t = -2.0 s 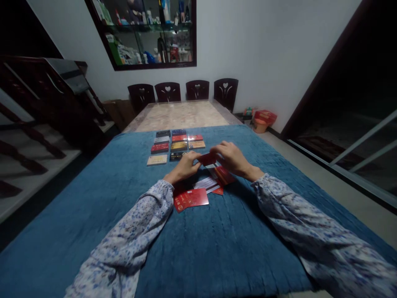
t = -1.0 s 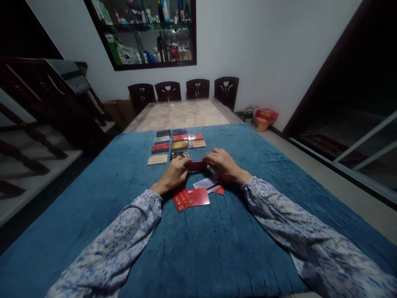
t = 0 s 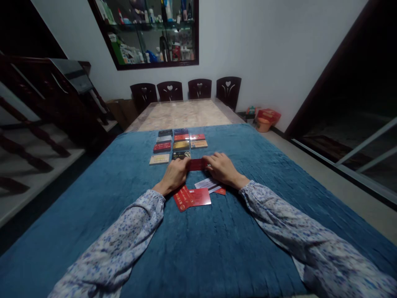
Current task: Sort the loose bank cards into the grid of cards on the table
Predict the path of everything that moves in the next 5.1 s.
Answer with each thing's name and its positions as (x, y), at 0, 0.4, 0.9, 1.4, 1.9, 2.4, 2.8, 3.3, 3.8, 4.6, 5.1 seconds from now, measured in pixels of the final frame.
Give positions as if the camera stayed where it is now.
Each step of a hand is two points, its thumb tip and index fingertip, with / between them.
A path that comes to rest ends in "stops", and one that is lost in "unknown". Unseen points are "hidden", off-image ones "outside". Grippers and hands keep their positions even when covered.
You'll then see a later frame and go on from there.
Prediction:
red bank card: (197, 165) (196, 164) (196, 163) (195, 162) (188, 148) (181, 136) (180, 133) (180, 135) stops
left hand: (185, 169)/(191, 162) (186, 170)/(191, 159) (187, 169)/(191, 157) (186, 169)/(191, 157) (180, 158)/(184, 148) (174, 145)/(178, 138) (174, 140)/(177, 137) (174, 142)/(177, 139) (175, 143)/(177, 141) (175, 143)/(176, 143) (175, 141)/(179, 139)
right hand: (207, 166)/(202, 160) (206, 166)/(201, 158) (206, 167)/(202, 156) (206, 168)/(201, 157) (199, 155)/(195, 146) (191, 142)/(190, 138) stops

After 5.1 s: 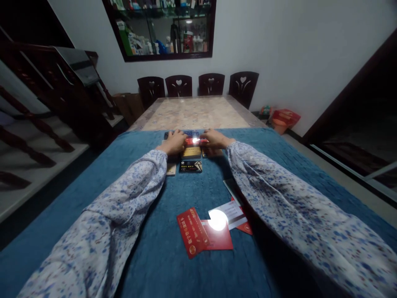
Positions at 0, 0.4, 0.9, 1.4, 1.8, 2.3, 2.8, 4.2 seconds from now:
red card with gold lettering: (193, 232) (193, 232) (193, 232) (193, 232) (193, 232) (195, 237) (192, 232) (185, 208)
left hand: (183, 145)/(187, 142) (185, 148)/(188, 150) (182, 163)/(186, 165) (182, 181)/(186, 183) (188, 201)/(186, 205) (198, 250)/(187, 230) (187, 240)/(184, 230) (171, 200)/(174, 198)
right hand: (202, 145)/(200, 141) (205, 144)/(205, 147) (209, 158)/(208, 162) (211, 175)/(212, 179) (200, 187)/(199, 189) (191, 207)/(191, 205) (193, 206)/(192, 201) (200, 200)/(195, 190)

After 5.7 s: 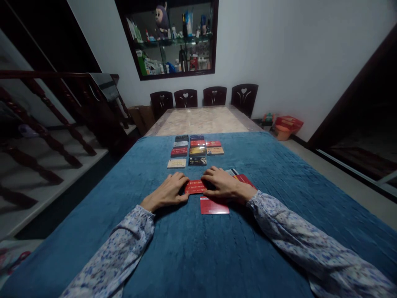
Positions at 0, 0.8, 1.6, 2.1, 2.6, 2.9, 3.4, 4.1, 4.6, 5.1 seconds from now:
red card with gold lettering: (195, 187) (199, 166) (198, 143) stops
left hand: (187, 193)/(190, 185) (192, 173)/(196, 163) (192, 148)/(194, 145) (192, 146)/(193, 145) (192, 147)/(193, 145) (193, 147)/(194, 146) (192, 147)/(193, 146) (199, 150)/(204, 148) (213, 168)/(222, 165) (221, 176)/(234, 173)
right hand: (204, 193)/(201, 183) (209, 171)/(204, 164) (206, 147)/(204, 144) (205, 145)/(204, 144) (206, 145)/(204, 145) (205, 146)/(204, 145) (206, 146)/(204, 145) (214, 146)/(211, 143) (223, 155)/(219, 151) (234, 165)/(230, 161)

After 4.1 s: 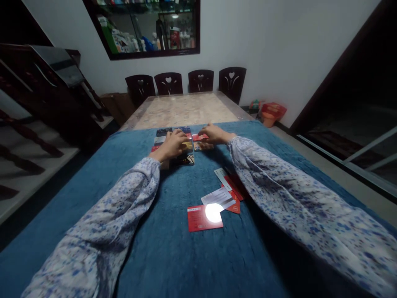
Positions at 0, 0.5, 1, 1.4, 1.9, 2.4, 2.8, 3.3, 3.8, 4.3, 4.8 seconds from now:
silver-grey bank card: (221, 177) (221, 177) (221, 177) (221, 177) (218, 170) (209, 180) (198, 184) (198, 184) (196, 179) (196, 178) (198, 175)
left hand: (184, 147)/(190, 144) (202, 168)/(212, 163) (211, 177)/(225, 172) (214, 179)/(229, 171) (215, 180)/(222, 169) (200, 183)/(201, 174) (192, 188)/(190, 180) (191, 186)/(191, 185) (184, 177)/(192, 177) (184, 177)/(190, 177) (185, 176)/(190, 174)
right hand: (201, 141)/(198, 137) (212, 152)/(208, 147) (225, 162)/(220, 157) (226, 167)/(223, 163) (224, 168)/(220, 165) (215, 180)/(211, 173) (206, 187)/(202, 177) (204, 185)/(201, 181) (207, 175)/(202, 176) (208, 176)/(206, 178) (208, 173)/(208, 175)

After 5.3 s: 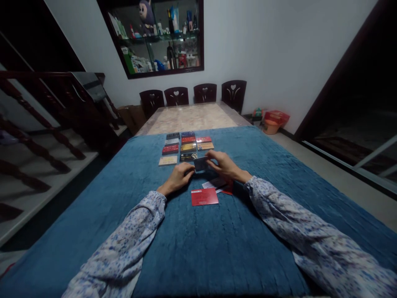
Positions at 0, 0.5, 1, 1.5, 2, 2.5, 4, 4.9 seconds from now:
silver-grey bank card: (201, 164) (200, 167) (199, 169) (196, 169) (196, 167) (196, 167) (176, 146) (172, 141)
left hand: (192, 172)/(196, 171) (193, 169)/(196, 166) (191, 171)/(195, 168) (187, 172)/(191, 166) (188, 175)/(192, 165) (189, 175)/(192, 162) (170, 154)/(173, 145) (167, 147)/(169, 143)
right hand: (205, 161)/(203, 160) (201, 166)/(200, 166) (205, 167)/(201, 166) (206, 170)/(201, 163) (207, 172)/(199, 162) (209, 170)/(202, 160) (186, 151)/(183, 146) (180, 144)/(180, 143)

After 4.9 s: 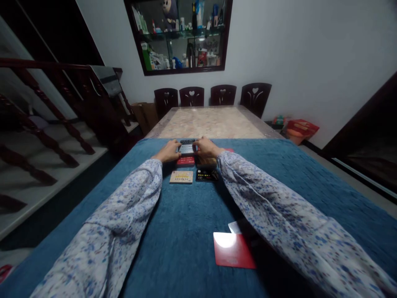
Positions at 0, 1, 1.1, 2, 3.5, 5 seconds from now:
left hand: (180, 155)/(182, 149) (180, 155)/(182, 151) (180, 155)/(181, 152) (180, 152)/(183, 148) (194, 176)/(197, 177) (218, 239)/(220, 234)
right hand: (196, 153)/(195, 151) (195, 152)/(194, 151) (195, 152)/(194, 151) (195, 151)/(194, 150) (212, 172)/(212, 174) (237, 234)/(236, 228)

